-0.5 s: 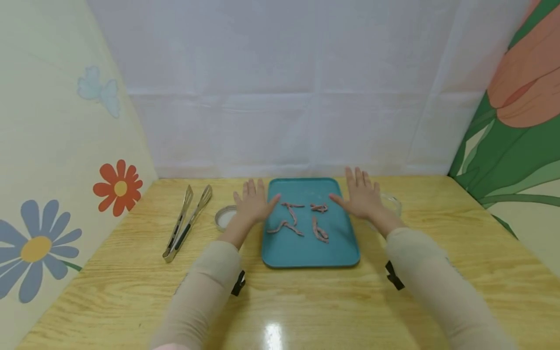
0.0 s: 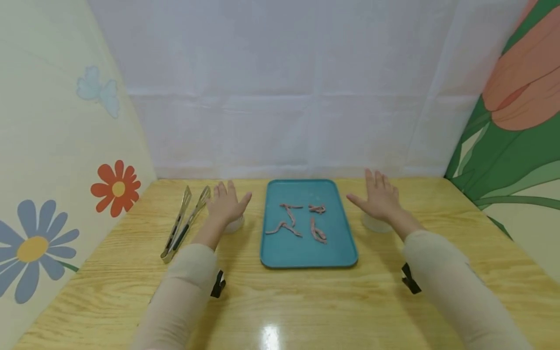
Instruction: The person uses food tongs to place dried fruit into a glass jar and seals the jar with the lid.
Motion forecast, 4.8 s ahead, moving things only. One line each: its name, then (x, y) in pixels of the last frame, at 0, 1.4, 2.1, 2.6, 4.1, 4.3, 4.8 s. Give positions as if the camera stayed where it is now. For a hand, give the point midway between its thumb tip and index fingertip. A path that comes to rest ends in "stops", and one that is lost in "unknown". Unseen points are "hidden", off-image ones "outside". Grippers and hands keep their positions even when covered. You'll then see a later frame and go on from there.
metal food tongs: (185, 224) (185, 224) (188, 218) (188, 219) (214, 203) (224, 202) (244, 215)
left hand: (230, 186) (177, 211) (175, 229) (173, 233) (193, 214) (201, 213) (216, 228)
right hand: (349, 181) (375, 205) (366, 210) stops

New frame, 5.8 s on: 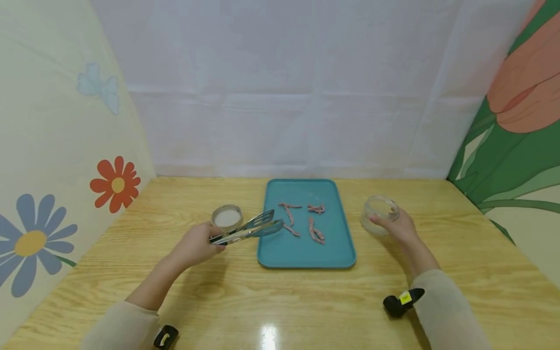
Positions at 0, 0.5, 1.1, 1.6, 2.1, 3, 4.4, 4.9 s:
metal food tongs: (238, 231) (240, 232) (239, 235) (239, 233) (242, 225) (283, 197) (342, 202) (345, 206)
pink dried fruit strip: hidden hidden hidden (272, 222) (276, 208) (316, 180) (373, 190) (375, 196)
left hand: (215, 246) (217, 244) (217, 244) (216, 245) (224, 234) (264, 205) (323, 209) (326, 214)

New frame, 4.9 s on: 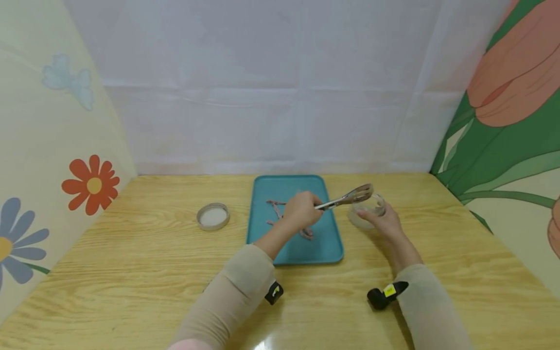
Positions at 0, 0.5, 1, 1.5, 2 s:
metal food tongs: (333, 202) (335, 202) (336, 199) (325, 190) (307, 185)
left hand: (315, 211) (316, 211) (317, 208) (306, 205) (290, 199)

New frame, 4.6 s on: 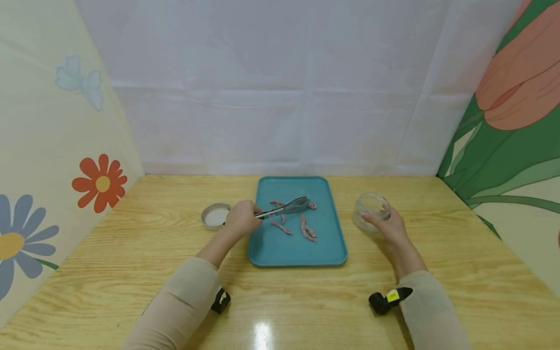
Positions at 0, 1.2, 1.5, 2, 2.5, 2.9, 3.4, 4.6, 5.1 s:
metal food tongs: (273, 211) (271, 195) (279, 190) (301, 184) (325, 191) (335, 199) (339, 204) (318, 196) (299, 192)
pink dried fruit strip: (305, 204) (304, 180) (312, 172) (337, 164) (362, 171) (372, 183) (373, 192) hidden hidden
left hand: (252, 218) (253, 206) (262, 201) (283, 195) (307, 200) (318, 207) (320, 212) (301, 207) (281, 207)

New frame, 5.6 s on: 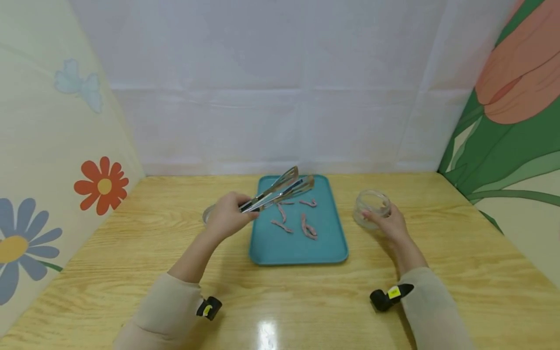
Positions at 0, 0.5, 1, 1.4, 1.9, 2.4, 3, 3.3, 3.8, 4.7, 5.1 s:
metal food tongs: (267, 196) (255, 208) (248, 219) (246, 224) (244, 227) (242, 230) (247, 229) (248, 229) (248, 229) (246, 222) (247, 214)
pink dried fruit strip: (281, 226) (281, 226) (281, 226) (281, 226) (281, 226) (289, 219) (289, 217) (290, 218) (290, 216) (286, 206) (290, 195)
left hand: (249, 212) (236, 221) (226, 233) (224, 235) (220, 235) (220, 238) (227, 237) (228, 238) (227, 237) (226, 229) (227, 224)

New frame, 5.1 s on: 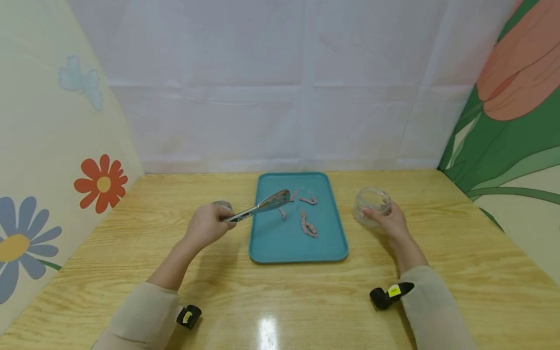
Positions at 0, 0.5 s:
metal food tongs: (247, 212) (253, 202)
left hand: (227, 223) (233, 211)

